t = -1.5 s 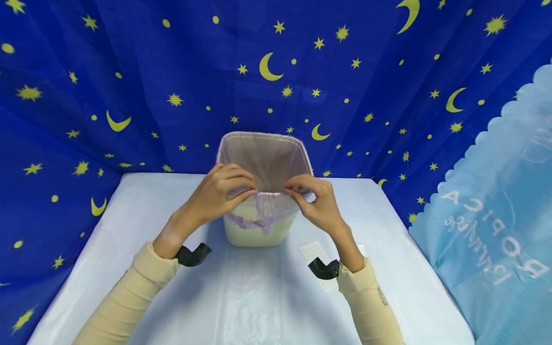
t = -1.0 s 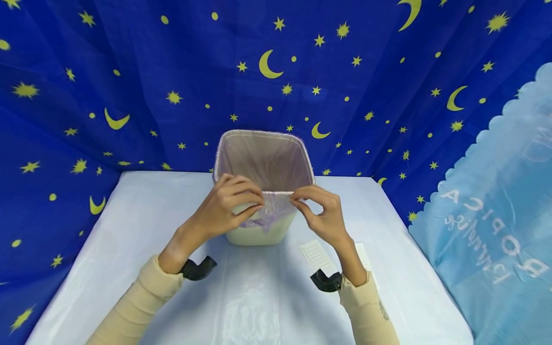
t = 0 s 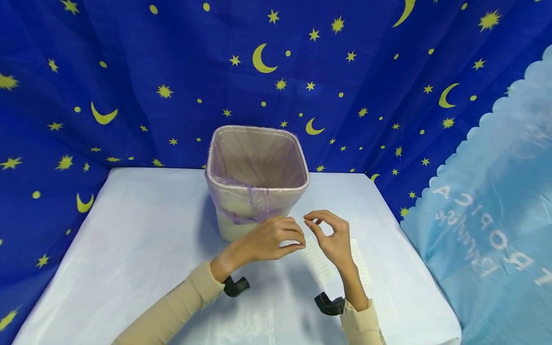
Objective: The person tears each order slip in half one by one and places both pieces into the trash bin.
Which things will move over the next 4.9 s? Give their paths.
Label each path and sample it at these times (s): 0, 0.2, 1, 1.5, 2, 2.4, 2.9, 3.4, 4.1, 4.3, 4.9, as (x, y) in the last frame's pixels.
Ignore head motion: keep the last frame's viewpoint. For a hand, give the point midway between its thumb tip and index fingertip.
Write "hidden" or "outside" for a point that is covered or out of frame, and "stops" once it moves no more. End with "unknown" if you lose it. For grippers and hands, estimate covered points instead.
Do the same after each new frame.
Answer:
white paper order slip: (320, 261) (320, 261) (320, 261) (320, 261) (320, 261) (320, 261) (320, 261) (322, 258) (319, 259) (317, 260) (303, 265)
left hand: (302, 249) (305, 249) (315, 249) (314, 248) (316, 248) (317, 253) (315, 255) (312, 257) (310, 259) (308, 259) (292, 257)
right hand: (305, 220) (307, 222) (318, 234) (319, 247) (320, 254) (318, 257) (317, 259) (316, 261) (312, 264) (311, 263) (301, 258)

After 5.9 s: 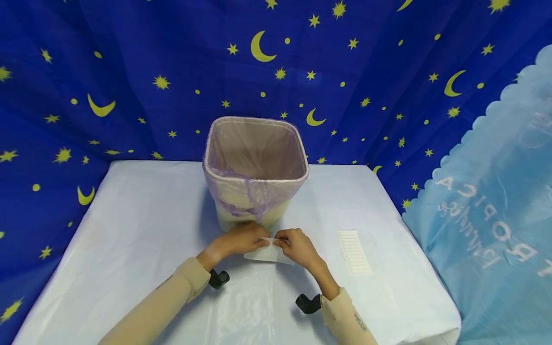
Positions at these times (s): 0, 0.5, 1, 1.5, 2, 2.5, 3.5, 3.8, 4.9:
white paper order slip: (270, 252) (262, 249) (258, 250) (257, 249) (256, 246) (257, 244) (261, 244) (260, 245) (258, 237)
left hand: (266, 245) (258, 244) (255, 244) (251, 243) (251, 241) (249, 239) (251, 234) (250, 237) (255, 236)
right hand: (271, 244) (263, 241) (259, 240) (257, 238) (258, 233) (260, 232) stops

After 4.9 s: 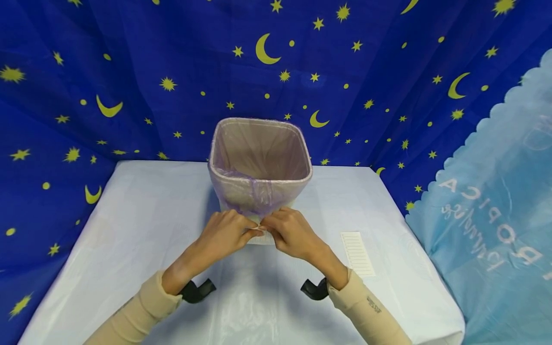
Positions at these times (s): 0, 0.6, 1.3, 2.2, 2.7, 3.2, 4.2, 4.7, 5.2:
white paper order slip: (261, 237) (263, 235) (266, 238) (260, 234) (267, 234) (262, 236) (260, 236) (265, 230) (269, 225)

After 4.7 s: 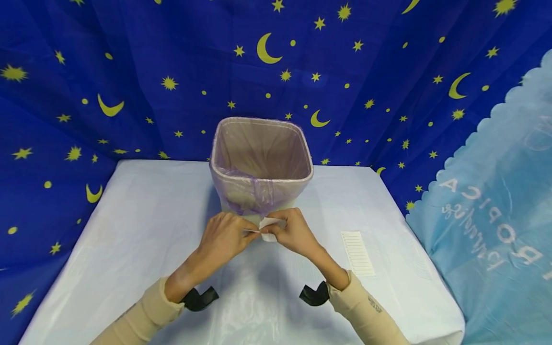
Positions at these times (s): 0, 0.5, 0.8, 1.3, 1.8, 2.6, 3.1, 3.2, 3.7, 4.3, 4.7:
white paper order slip: (267, 229) (271, 225) (272, 222) (276, 221) (280, 218) (278, 199) (282, 182) (282, 179) (281, 168) (280, 158) (283, 147)
white paper slip half: hidden hidden hidden (255, 239) (257, 231) (253, 204) (253, 185) (252, 183) (247, 173) (245, 154) (242, 144)
left hand: (258, 235) (258, 233) (258, 234) (263, 239) (264, 232) (259, 200) (256, 181) (255, 178) (246, 165) (244, 143) (239, 134)
right hand: (260, 228) (263, 225) (265, 224) (266, 224) (270, 214) (272, 197) (277, 181) (276, 177) (278, 162) (280, 148) (284, 139)

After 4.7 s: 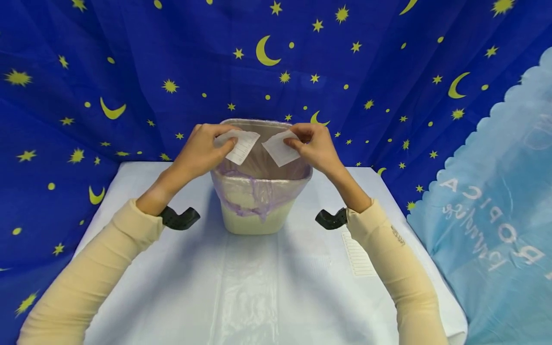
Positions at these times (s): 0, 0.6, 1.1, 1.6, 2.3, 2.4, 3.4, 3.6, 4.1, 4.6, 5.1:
white paper order slip: (281, 148) (276, 139) (278, 140) (277, 144) (277, 152) (277, 153) (276, 161) (275, 161) (276, 161) (273, 161) hidden
white paper slip half: (241, 145) (241, 138) (239, 140) (239, 145) (239, 152) (239, 153) (237, 159) (236, 159) (238, 159) (238, 157) hidden
left hand: (238, 135) (237, 130) (236, 134) (234, 135) (236, 144) (236, 144) (237, 149) (238, 149) (241, 149) (241, 149) (246, 148)
right hand: (283, 139) (277, 130) (279, 132) (277, 137) (279, 147) (280, 148) (274, 153) (274, 154) (276, 153) (273, 155) (274, 150)

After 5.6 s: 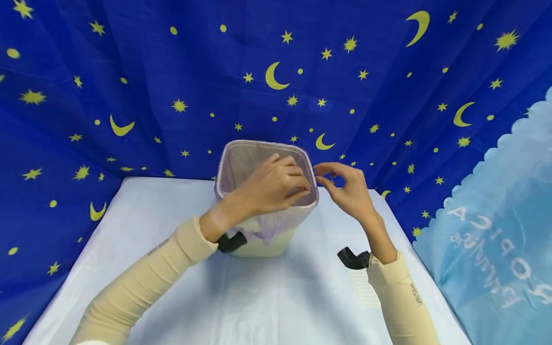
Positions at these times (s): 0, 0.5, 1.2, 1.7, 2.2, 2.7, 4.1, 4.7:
left hand: (306, 194) (353, 257) (363, 260) (357, 261) (354, 260) (356, 267) (361, 272) (358, 273)
right hand: (314, 174) (350, 201) (363, 227) (365, 241) (365, 261) (362, 271) (370, 280) (367, 277)

